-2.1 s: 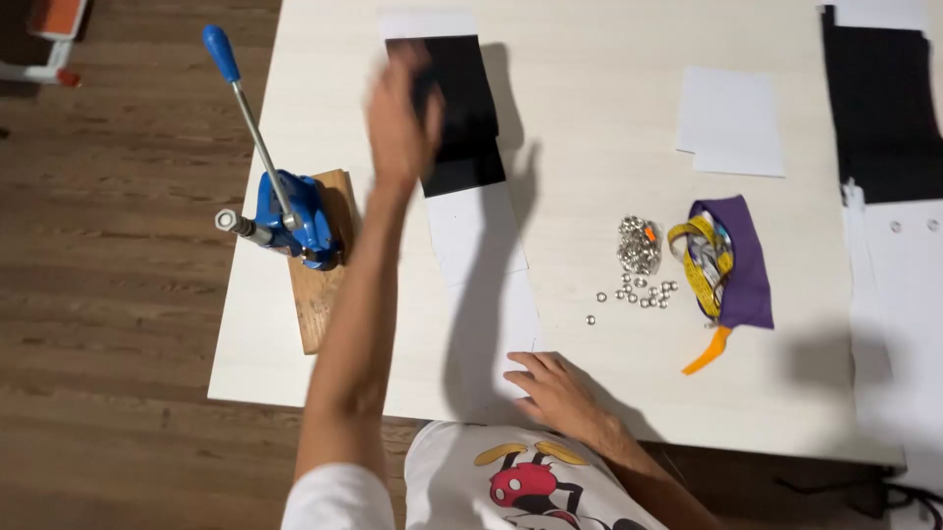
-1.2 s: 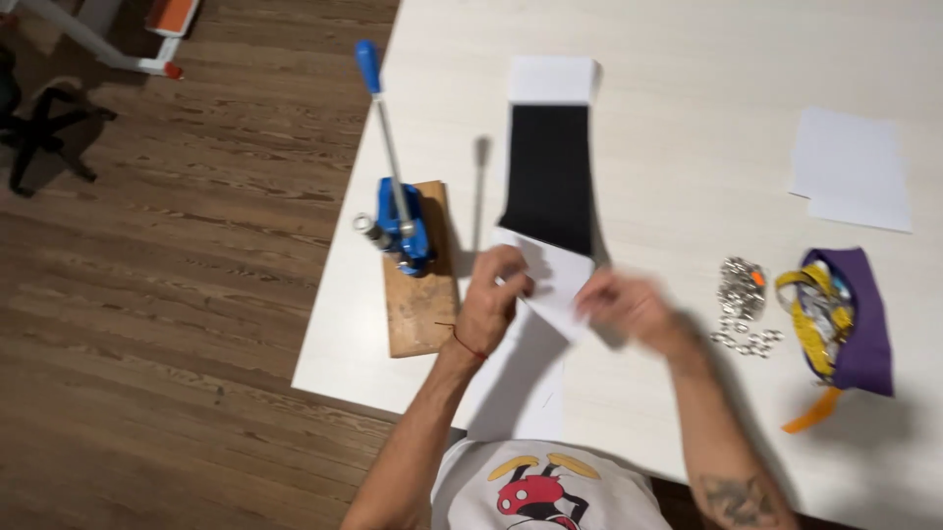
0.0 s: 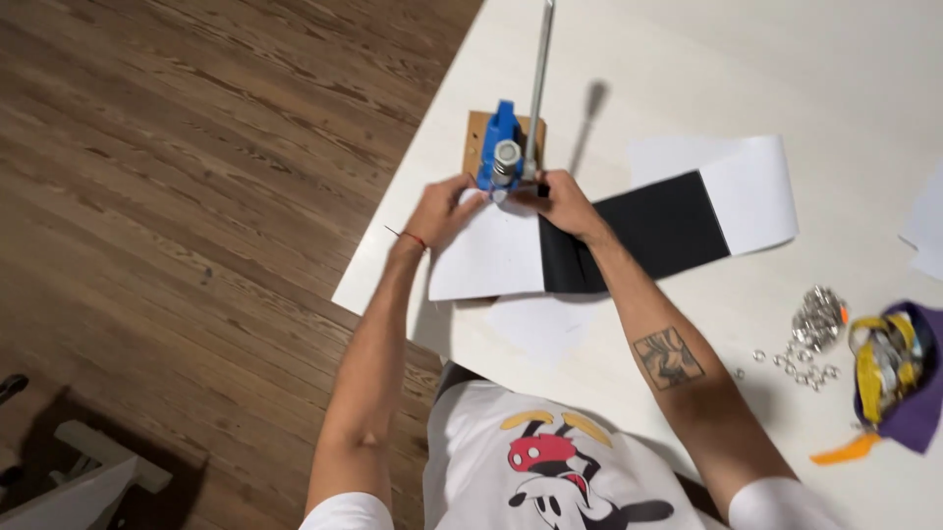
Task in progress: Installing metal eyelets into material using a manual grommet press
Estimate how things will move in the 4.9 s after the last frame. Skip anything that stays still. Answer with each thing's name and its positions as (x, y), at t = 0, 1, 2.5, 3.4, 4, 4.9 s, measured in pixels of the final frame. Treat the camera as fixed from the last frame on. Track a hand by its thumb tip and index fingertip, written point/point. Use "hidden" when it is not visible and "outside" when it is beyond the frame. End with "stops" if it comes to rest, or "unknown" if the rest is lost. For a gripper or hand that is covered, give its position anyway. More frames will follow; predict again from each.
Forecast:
black and white fabric strip: (634, 236) (617, 247) (621, 248) (619, 241) (634, 270) (618, 286)
left hand: (491, 195)/(481, 197) (489, 177)/(469, 190) (485, 186)/(466, 202) (483, 181)/(456, 188) (448, 181)/(439, 178) (450, 169)/(441, 177)
right hand: (496, 196)/(518, 204) (505, 176)/(534, 192) (503, 169)/(522, 178) (500, 171)/(522, 183) (507, 188)/(540, 180) (505, 208)/(532, 207)

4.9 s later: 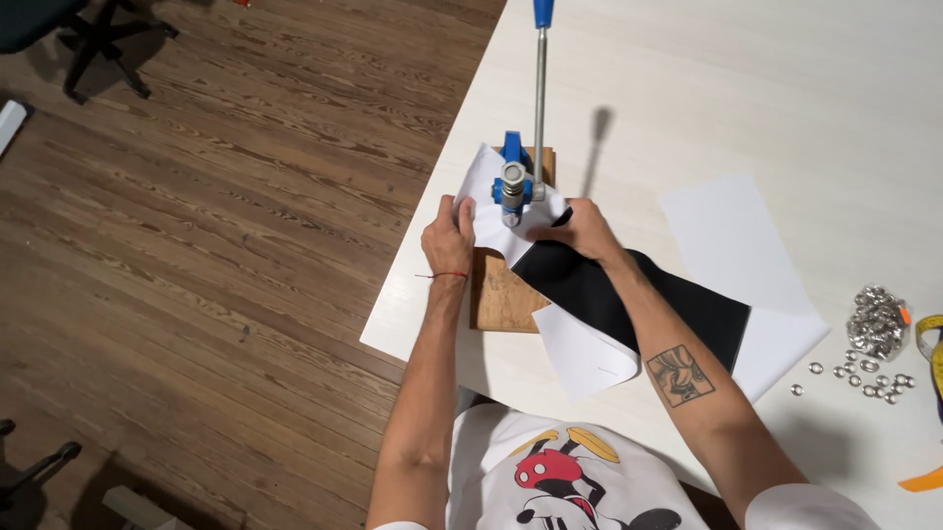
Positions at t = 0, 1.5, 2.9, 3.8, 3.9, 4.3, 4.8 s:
black and white fabric strip: (648, 302) (609, 303) (694, 338) (645, 330) (651, 330) (652, 332) (638, 325)
left hand: (467, 201)/(459, 209) (479, 201)/(468, 211) (671, 279)/(651, 259) (619, 268)/(608, 244) (615, 260)/(605, 242) (621, 258)/(618, 255) (588, 257)/(584, 244)
right hand: (523, 231)/(551, 229) (524, 223)/(555, 222) (734, 281)/(743, 265) (692, 275)/(689, 244) (696, 261)/(692, 229) (679, 258)/(682, 255) (664, 259)/(666, 249)

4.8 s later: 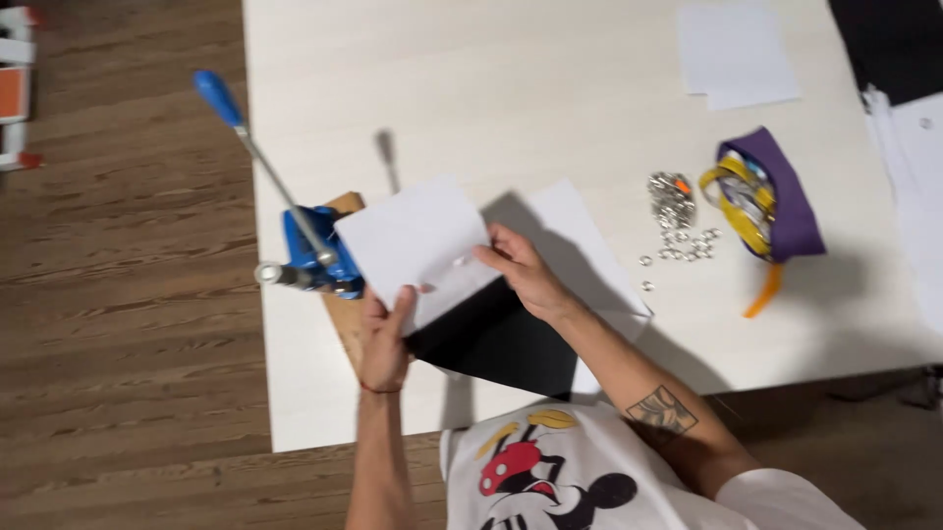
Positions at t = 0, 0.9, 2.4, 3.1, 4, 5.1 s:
black and white fabric strip: (479, 317) (508, 319) (514, 334) (504, 335) (520, 356) (533, 356)
metal eyelet: hidden hidden hidden (522, 381) (530, 420) (538, 445)
left hand: (406, 285)/(401, 273) (408, 279)/(414, 288) (499, 337)/(493, 348) (509, 407)/(527, 404) (514, 439)/(524, 434) (507, 471)/(528, 467)
right hand: (469, 251)/(470, 240) (639, 267)/(641, 260) (507, 368)/(418, 276) (542, 383)/(535, 376) (556, 423)/(547, 429) (556, 434)/(559, 450)

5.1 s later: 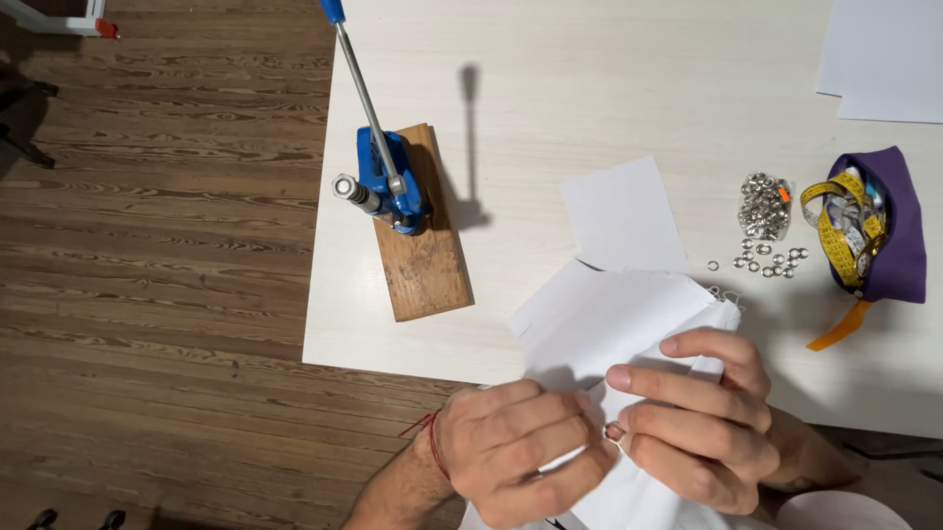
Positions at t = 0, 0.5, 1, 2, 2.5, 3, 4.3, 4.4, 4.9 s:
black and white fabric strip: (626, 339) (629, 344) (636, 355) (623, 344) (634, 363) (633, 363) (702, 294) (695, 295) (549, 296)
metal eyelet: (613, 431) (614, 420) (624, 443) (621, 431) (625, 450) (623, 446) (695, 283) (701, 272) (531, 277)
left hand: (582, 451)/(600, 451) (593, 421)/(602, 430) (602, 452)/(619, 465) (598, 447)/(612, 456) (595, 469)/(618, 472) (594, 466)/(617, 464) (627, 246)/(605, 194) (622, 250)/(602, 197) (458, 315)/(466, 306)
right hand: (632, 424)/(631, 441) (642, 425)/(632, 432) (657, 439)/(656, 452) (648, 416)/(641, 438) (651, 424)/(650, 460) (641, 434)/(640, 456) (883, 246)/(751, 238) (816, 239)/(749, 223) (526, 211)/(493, 218)

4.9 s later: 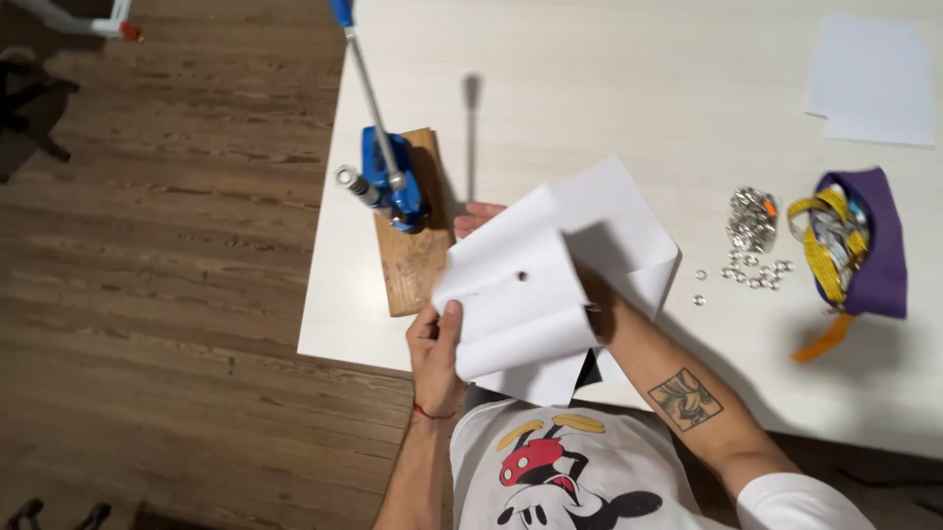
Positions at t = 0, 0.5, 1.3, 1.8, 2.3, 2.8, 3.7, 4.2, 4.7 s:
black and white fabric strip: (538, 294) (491, 301) (464, 287) (470, 277) (467, 272) (475, 274) (481, 284) (485, 284) (503, 268)
metal eyelet: (522, 275) (433, 257) (405, 237) hidden hidden hidden hidden hidden hidden
left hand: (450, 310)/(458, 302) (395, 301)/(365, 274) (346, 225)/(336, 226) (355, 212)/(347, 216) (348, 212)/(337, 216) (373, 226)/(324, 222) (367, 228)/(357, 210) (409, 216)/(398, 216) (395, 216)/(391, 215)
right hand: (517, 210)/(486, 216) (443, 251)/(429, 219) (424, 223)/(426, 222) (421, 195)/(430, 194) (412, 193)/(427, 194) (412, 199)/(422, 199) (410, 200)/(423, 195) (419, 200)/(425, 189) (586, 275)/(596, 273)

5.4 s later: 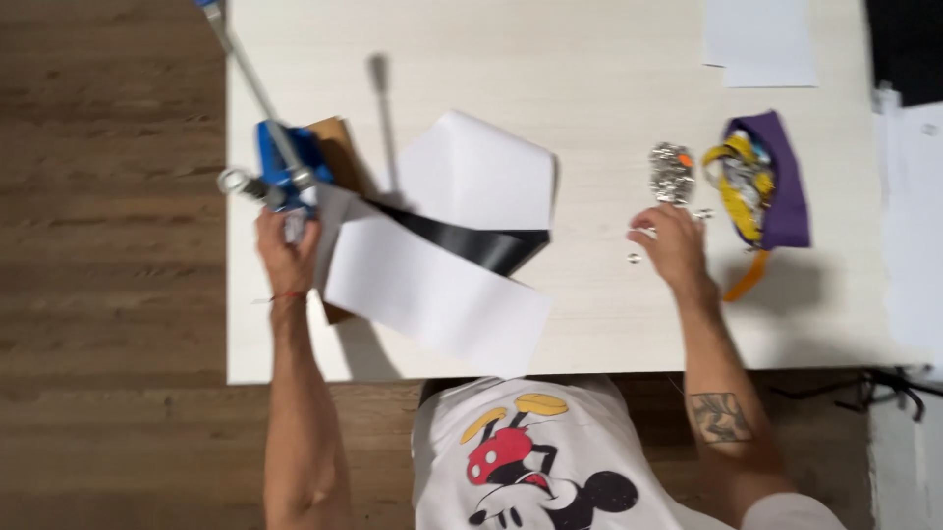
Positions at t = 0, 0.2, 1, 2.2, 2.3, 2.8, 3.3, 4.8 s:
black and white fabric strip: (439, 250) (441, 247) (405, 282) (424, 265) (423, 266) (420, 265) (422, 267) (331, 226)
blue-handled press lever: (248, 77) (248, 77) (248, 77) (248, 77) (248, 77) (247, 74) (193, 130) hidden
metal eyelet: (632, 231) (614, 225) (315, 224) hidden hidden hidden hidden hidden
left hand: (311, 219)/(296, 213) (318, 222)/(303, 214) (318, 221)/(309, 209) (326, 217)/(313, 210) (327, 218)/(314, 209) (330, 225)/(316, 210) (331, 224)/(317, 211) (263, 138)/(284, 163)
right hand: (630, 234)/(632, 224) (616, 230)/(617, 225) (309, 225)/(324, 200) (326, 211)/(330, 170) (324, 194)/(325, 160) outside (157, 22)/(179, 56) unknown

